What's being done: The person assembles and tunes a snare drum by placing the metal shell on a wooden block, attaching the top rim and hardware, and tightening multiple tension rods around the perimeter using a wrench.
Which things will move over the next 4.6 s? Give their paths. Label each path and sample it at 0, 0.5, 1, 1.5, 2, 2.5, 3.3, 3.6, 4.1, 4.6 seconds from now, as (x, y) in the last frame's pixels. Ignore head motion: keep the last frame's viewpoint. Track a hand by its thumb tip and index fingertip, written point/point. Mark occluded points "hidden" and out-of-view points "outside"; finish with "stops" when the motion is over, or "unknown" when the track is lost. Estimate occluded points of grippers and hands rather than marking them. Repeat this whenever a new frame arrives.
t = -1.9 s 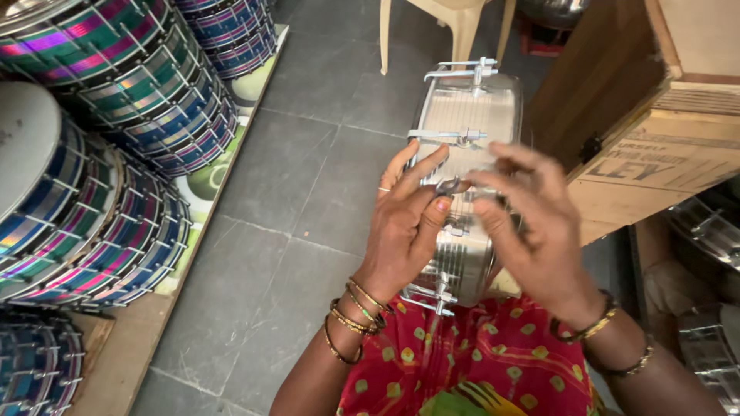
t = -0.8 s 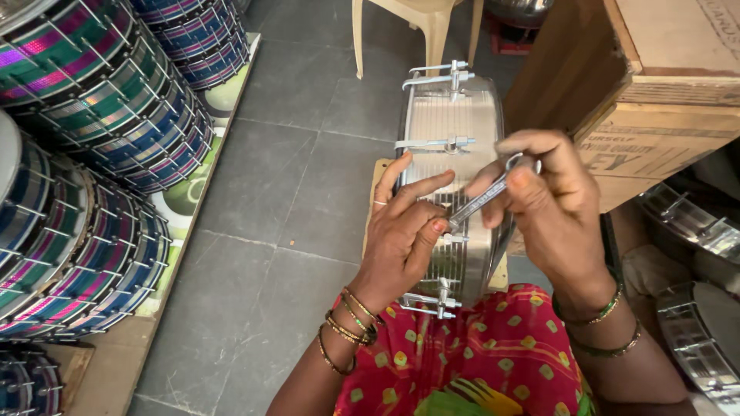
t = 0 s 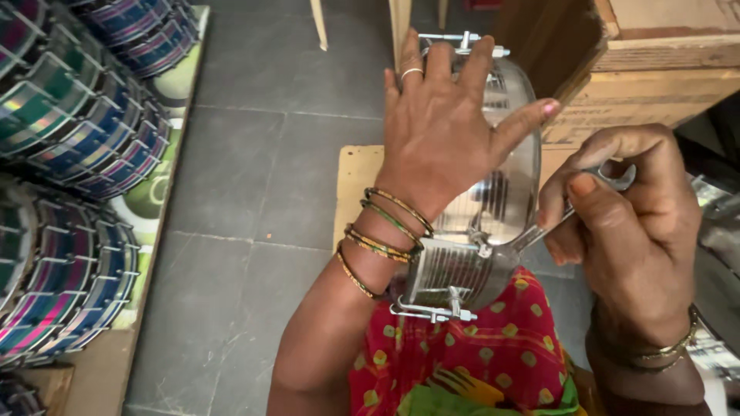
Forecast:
steel open-ended wrench: (561, 213) (585, 188) (519, 203) (508, 284) (523, 329) (520, 192) (590, 281) (528, 199) (522, 197) (549, 320)
left hand: (555, 115)/(482, 35) (565, 98)/(469, 33) (544, 119)/(445, 48) (528, 116)/(429, 42) (527, 125)/(433, 51) (474, 85)/(435, 50) (489, 92)/(452, 44) (495, 92)/(458, 49) (498, 92)/(461, 47) (489, 90)/(458, 45)
right hand: (587, 175)/(589, 158) (611, 151)/(620, 136) (515, 173)/(508, 167) (483, 333)/(484, 328) (517, 392)/(519, 372) (517, 149)/(497, 136) (595, 316)/(578, 293) (525, 180)/(505, 170) (521, 171)/(508, 161) (529, 366)/(556, 378)

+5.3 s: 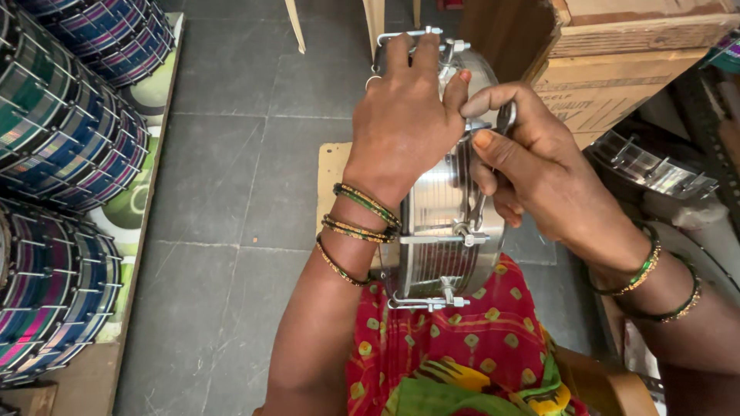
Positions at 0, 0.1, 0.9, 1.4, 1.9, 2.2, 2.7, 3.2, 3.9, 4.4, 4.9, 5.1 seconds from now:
silver metal snare drum: (445, 173) (444, 173) (446, 176) (448, 171) (472, 176) (479, 178) (478, 177) (492, 174) (476, 162) (494, 173) (476, 166) (453, 165)
steel open-ended wrench: (490, 171) (490, 171) (515, 181) (505, 278) (539, 190) (517, 291) (573, 205) (617, 218) (574, 287) (551, 288) (603, 300) (581, 300)
left hand: (463, 79)/(431, 37) (465, 81)/(430, 39) (462, 73)/(435, 34) (455, 73)/(427, 35) (501, 75)/(473, 35) (505, 78)/(477, 36) (508, 78)/(482, 33) (499, 232)/(481, 147) (458, 239)/(470, 197) (477, 264)/(468, 204) (446, 263)/(424, 240) (421, 260)/(395, 235)
right hand: (481, 134)/(468, 117) (484, 138)/(472, 122) (512, 153)/(503, 118) (489, 329)/(499, 330) (535, 168)/(522, 130) (490, 323)/(491, 324) (567, 196)/(565, 172) (632, 231)/(619, 197) (592, 322)/(589, 284) (564, 310)/(563, 281) (652, 347)/(627, 322) (595, 349)/(577, 326)

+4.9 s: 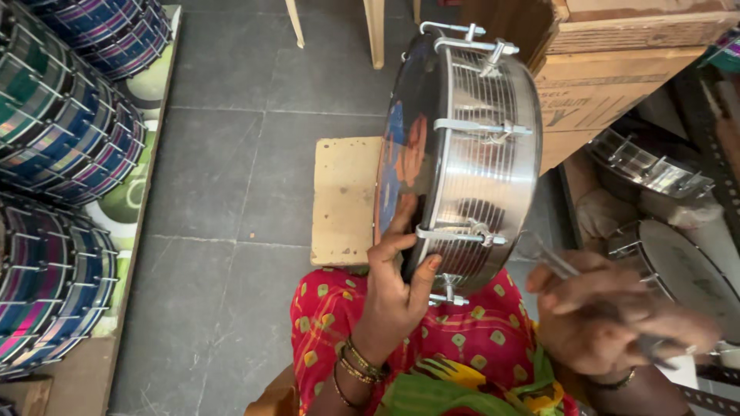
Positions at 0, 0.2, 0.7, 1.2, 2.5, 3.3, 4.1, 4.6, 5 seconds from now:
silver metal snare drum: (462, 162) (440, 161) (426, 159) (419, 161) (410, 163) (410, 161) (422, 161) (419, 164) (432, 159)
steel open-ended wrench: (590, 295) (567, 295) (499, 288) (477, 178) (481, 277) (487, 280) (513, 273) (535, 189) (518, 264)
left hand: (434, 259)/(411, 237) (409, 257)/(383, 232) (400, 257)/(372, 219) (393, 254)/(365, 217) (405, 268)/(364, 228) (408, 272)/(366, 233) (418, 271)/(375, 230) (417, 269)/(376, 227) (425, 267)/(384, 226)
right hand: (638, 341)/(613, 316) (581, 344)/(564, 321) (490, 314)/(506, 301) (494, 142)/(475, 130) (498, 289)/(458, 281) (470, 296)/(467, 282) (523, 283)/(490, 264) (541, 169)/(553, 124) (541, 266)/(528, 219)

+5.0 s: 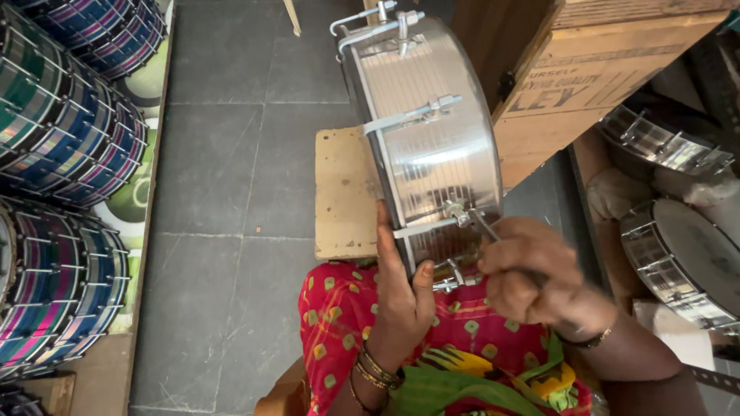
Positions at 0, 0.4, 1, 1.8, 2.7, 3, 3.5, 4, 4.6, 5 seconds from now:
silver metal snare drum: (425, 150) (415, 151) (430, 149) (431, 145) (419, 146) (426, 156) (418, 208) (460, 223) (457, 215) (455, 213)
steel open-ended wrench: (515, 259) (532, 170) (545, 200) (548, 203) (534, 200) (509, 155) (520, 264) (647, 265) (575, 337) (530, 343)
left hand: (422, 262)/(378, 222) (420, 260)/(374, 220) (429, 263)/(385, 220) (432, 262)/(389, 222) (424, 262)/(376, 223) (430, 264)/(386, 221) (402, 242)/(333, 187) (435, 287)/(386, 226) (442, 301)/(398, 244) (439, 296)/(395, 237)
right hand: (539, 261)/(525, 211) (528, 157)/(542, 103) (536, 192)/(549, 157) (539, 190)/(558, 156) (517, 188)/(533, 152) (490, 133)/(496, 92) (502, 260)/(508, 217) (637, 250)/(658, 199) (541, 308)/(564, 288) (505, 365)/(515, 366)

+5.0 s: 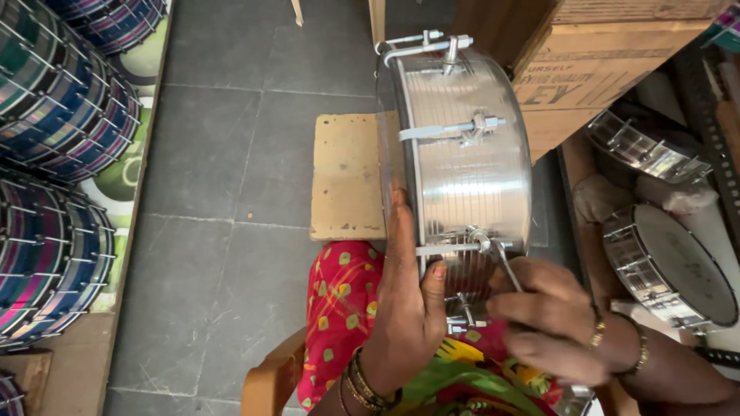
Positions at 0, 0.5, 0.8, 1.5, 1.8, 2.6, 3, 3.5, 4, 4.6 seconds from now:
silver metal snare drum: (458, 183) (455, 185) (455, 183) (454, 176) (453, 183) (438, 131) (436, 129) (435, 131) (434, 131) (442, 136)
steel open-ended wrench: (526, 300) (555, 191) (526, 180) (529, 304) (506, 316) (499, 266) (545, 298) (587, 181) (513, 181) (524, 164)
left hand: (438, 263)/(399, 204) (433, 269)/(394, 212) (432, 273)/(398, 214) (432, 265)/(396, 205) (423, 276)/(385, 212) (412, 223)/(380, 174) (419, 236)/(378, 187) (419, 231)/(380, 179) (420, 233)/(382, 184) (429, 242)/(394, 194)
right hand: (501, 323)/(511, 319) (551, 178)/(566, 96) (517, 167)/(501, 114) (504, 305)/(502, 294) (477, 347)/(500, 350) (462, 280)/(472, 272) (534, 308)/(493, 289) (607, 166)/(609, 125) (510, 158)/(501, 129) (511, 144)/(510, 112)

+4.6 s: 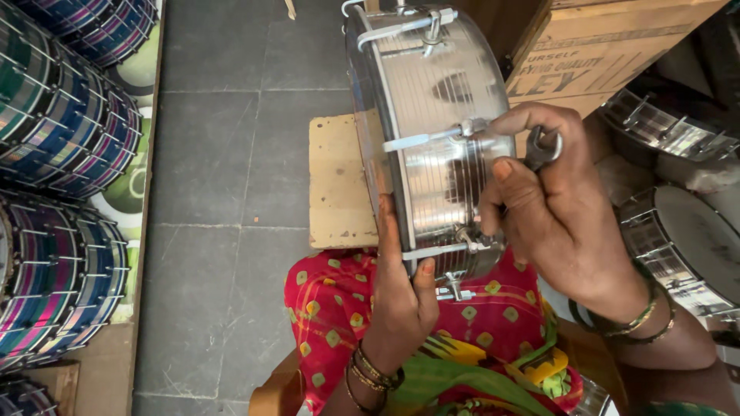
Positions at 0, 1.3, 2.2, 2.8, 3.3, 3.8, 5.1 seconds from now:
steel open-ended wrench: (520, 185) (515, 185) (513, 185) (586, 204) (539, 284) (559, 191) (609, 237)
left hand: (424, 262)/(386, 214) (428, 263)/(386, 215) (422, 264)/(377, 209) (424, 255)/(376, 201) (428, 258)/(383, 205) (428, 259)/(380, 208) (407, 235)/(363, 187)
right hand: (505, 164)/(503, 129) (505, 162)/(500, 114) (504, 166)/(495, 113) (572, 195)/(614, 106) (513, 288)/(515, 282) (549, 171)/(538, 117) (614, 241)/(588, 203)

